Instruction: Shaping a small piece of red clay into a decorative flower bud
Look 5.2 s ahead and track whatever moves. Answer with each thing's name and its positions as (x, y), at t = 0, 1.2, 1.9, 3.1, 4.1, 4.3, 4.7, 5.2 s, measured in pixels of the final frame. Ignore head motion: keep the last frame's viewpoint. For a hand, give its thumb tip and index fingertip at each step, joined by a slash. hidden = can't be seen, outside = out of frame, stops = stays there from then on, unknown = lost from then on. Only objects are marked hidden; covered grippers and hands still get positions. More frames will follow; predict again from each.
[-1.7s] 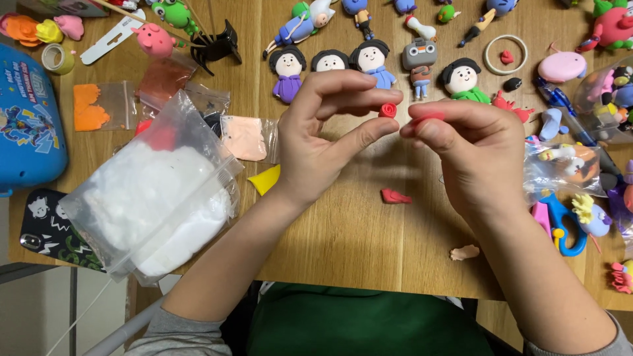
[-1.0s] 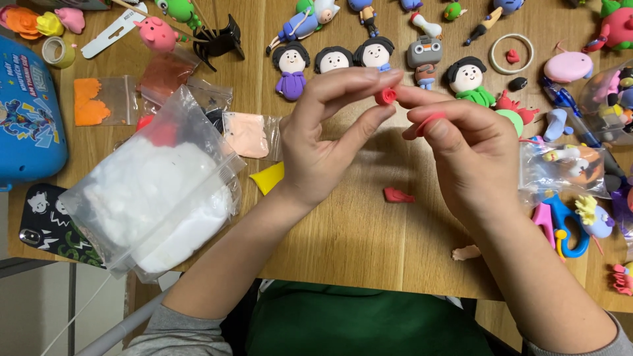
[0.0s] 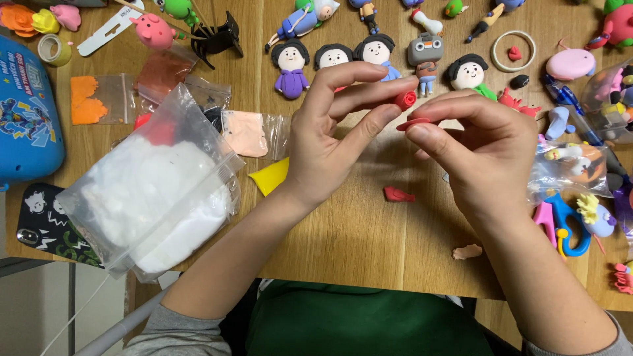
red clay flower bud: (405, 100) (411, 102) (412, 103) (412, 107) (411, 115) (412, 112) (406, 109) (414, 110)
left hand: (396, 114)/(378, 78) (392, 114)/(382, 85) (393, 113)/(386, 84) (408, 134)/(388, 86) (408, 128)/(383, 85) (407, 129)/(381, 87) (403, 126)/(372, 89) (401, 127)/(368, 97)
right hand: (411, 128)/(418, 120) (411, 123)/(439, 119) (410, 123)/(436, 122) (417, 119)/(442, 114) (426, 111)/(430, 113) (431, 104)/(435, 110) (419, 116)/(423, 102) (429, 110)/(413, 103)

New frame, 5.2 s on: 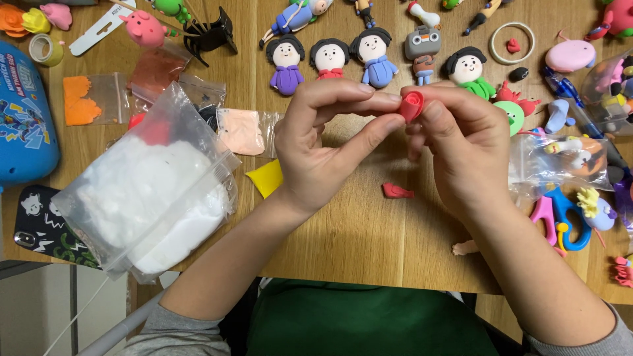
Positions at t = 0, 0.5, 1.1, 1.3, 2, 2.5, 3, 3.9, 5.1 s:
red clay flower bud: (410, 106) (411, 122) (417, 126) (419, 129) (405, 108) (407, 109) (406, 110) (408, 112) (414, 112)
left hand: (398, 123)/(363, 93) (409, 133)/(417, 96) (410, 135)/(426, 101) (411, 139)/(424, 99) (397, 117)/(413, 77) (394, 110)/(412, 80) (395, 111)/(411, 82) (404, 125)/(403, 69) (390, 116)/(397, 64)
right hand: (426, 105)/(410, 98) (423, 112)/(400, 131) (432, 127)/(398, 132) (435, 132)/(402, 135) (427, 112)/(430, 92) (420, 105)/(432, 98) (418, 104)/(433, 98) (406, 124)/(415, 92) (413, 124)/(408, 85)

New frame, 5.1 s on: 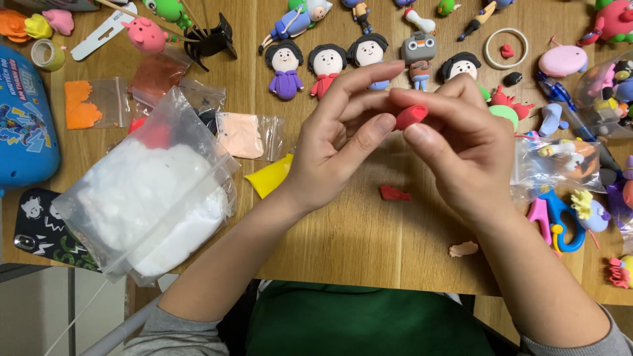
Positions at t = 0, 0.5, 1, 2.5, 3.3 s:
red clay flower bud: (410, 117) (399, 107) (400, 107) (409, 122) (416, 124)
left hand: (387, 120)/(393, 70) (387, 115)/(381, 65) (387, 114)/(384, 66) (396, 134)/(389, 72) (400, 133)/(403, 85)
right hand: (410, 128)/(404, 90) (408, 128)/(406, 78) (421, 126)/(422, 72) (403, 135)/(410, 105) (413, 131)/(415, 105)

